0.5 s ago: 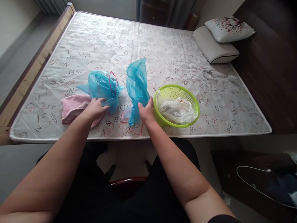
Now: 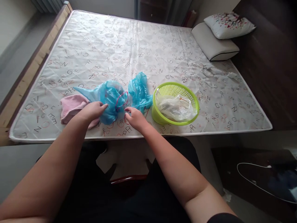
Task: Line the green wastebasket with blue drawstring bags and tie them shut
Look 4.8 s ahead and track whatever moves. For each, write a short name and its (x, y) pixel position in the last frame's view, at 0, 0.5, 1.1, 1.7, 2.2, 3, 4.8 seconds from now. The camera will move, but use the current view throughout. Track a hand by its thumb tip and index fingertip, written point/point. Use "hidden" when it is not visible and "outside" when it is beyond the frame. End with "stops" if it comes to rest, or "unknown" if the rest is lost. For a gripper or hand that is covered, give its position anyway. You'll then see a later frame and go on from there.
blue drawstring bag: (109, 100) (107, 100) (110, 95) (109, 94) (110, 96) (113, 104) (116, 124)
left hand: (107, 105)/(103, 107) (115, 119)/(115, 115) (112, 104)/(115, 103) (121, 106)/(121, 104) (122, 105)/(123, 105) (112, 102)/(112, 101) (103, 103)/(104, 106)
right hand: (126, 113)/(124, 110) (123, 120)/(122, 120) (120, 108)/(122, 103) (127, 101)/(129, 106) (130, 103)/(128, 97) (140, 101)/(138, 101) unknown

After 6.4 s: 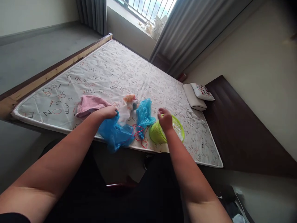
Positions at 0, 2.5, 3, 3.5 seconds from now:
blue drawstring bag: (115, 131) (127, 118) stops
clear bag with orange contents: (129, 105) (119, 99) stops
pink towel: (91, 105) (137, 122) (143, 133) (149, 142)
green mesh wastebasket: (167, 130) (167, 130) (167, 130) (157, 146)
left hand: (116, 116)/(117, 116) (139, 135)/(139, 130) (143, 149)/(143, 135) (147, 144)/(144, 134)
right hand: (157, 113)/(157, 110) (137, 141)/(151, 124) unknown

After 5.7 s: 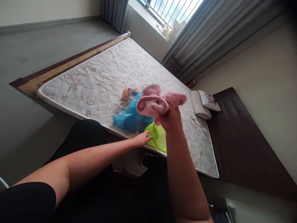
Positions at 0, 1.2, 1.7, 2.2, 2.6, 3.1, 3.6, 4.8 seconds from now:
blue drawstring bag: (155, 117) (155, 117) (155, 117) (155, 117) (141, 126) (153, 131) (145, 141) (160, 149)
blue drawstring bag: (130, 116) (135, 113) (140, 111) (136, 110) (127, 104) (137, 109) stops
pink towel: (158, 103) (93, 98) stops
green mesh wastebasket: (158, 136) (170, 135) stops
right hand: (164, 99)/(166, 97) (143, 141)/(146, 137) (144, 143)/(143, 143) (136, 139)/(139, 127) (140, 132)/(139, 130) (168, 133)/(163, 131) (153, 139)/(155, 136) (182, 141)/(180, 137)

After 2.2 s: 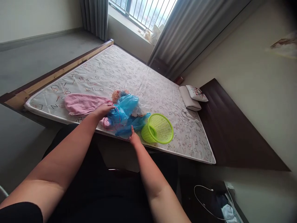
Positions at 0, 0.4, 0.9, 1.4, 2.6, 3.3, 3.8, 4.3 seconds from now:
blue drawstring bag: (138, 123) (132, 124) (142, 124) (140, 134) (153, 140) (142, 134) (134, 133) (133, 134)
blue drawstring bag: (123, 109) (114, 105) (119, 105) stops
left hand: (116, 108)/(116, 108) (100, 101)/(91, 94) (139, 126)/(139, 124) (143, 126)/(137, 130) (143, 146)/(146, 139) (133, 113)/(129, 114) (130, 114)/(128, 114) (115, 123)/(119, 116)
right hand: (130, 138)/(132, 126) (132, 130)/(131, 128) (153, 124)/(150, 124) (139, 131)/(142, 129) (165, 128)/(164, 126) (155, 132)/(156, 130) (143, 135)/(146, 124) (169, 133)/(168, 132)

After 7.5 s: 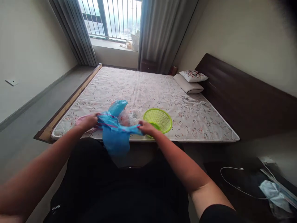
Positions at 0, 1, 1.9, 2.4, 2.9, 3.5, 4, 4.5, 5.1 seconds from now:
blue drawstring bag: (116, 134) (131, 122) (142, 136) (132, 137) (123, 136) (118, 143) (121, 140) (132, 147) (132, 142)
right hand: (135, 125)/(139, 126) (158, 110)/(154, 104) unknown

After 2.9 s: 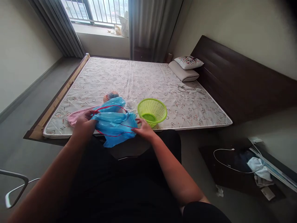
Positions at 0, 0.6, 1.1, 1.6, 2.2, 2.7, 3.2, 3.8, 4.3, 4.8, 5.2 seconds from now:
blue drawstring bag: (116, 127) (112, 135) (115, 131) (127, 137) (126, 132) (130, 138) (137, 131) (128, 127) (126, 126) (117, 134) (121, 136)
left hand: (101, 118)/(100, 113) (106, 135)/(106, 130) (98, 138)/(96, 128) (110, 123)/(112, 121) (99, 121)/(101, 116) (119, 125)/(116, 120) (115, 123)/(114, 123) unknown
right hand: (132, 129)/(135, 120) (121, 131)/(122, 126) (135, 121)/(138, 120) (136, 123)/(137, 121) (147, 121)/(145, 121) (144, 131)/(142, 126) (154, 123)/(151, 119) (160, 116)/(162, 115) (154, 122)/(155, 119) (121, 130)/(122, 128) (129, 126)/(129, 126)

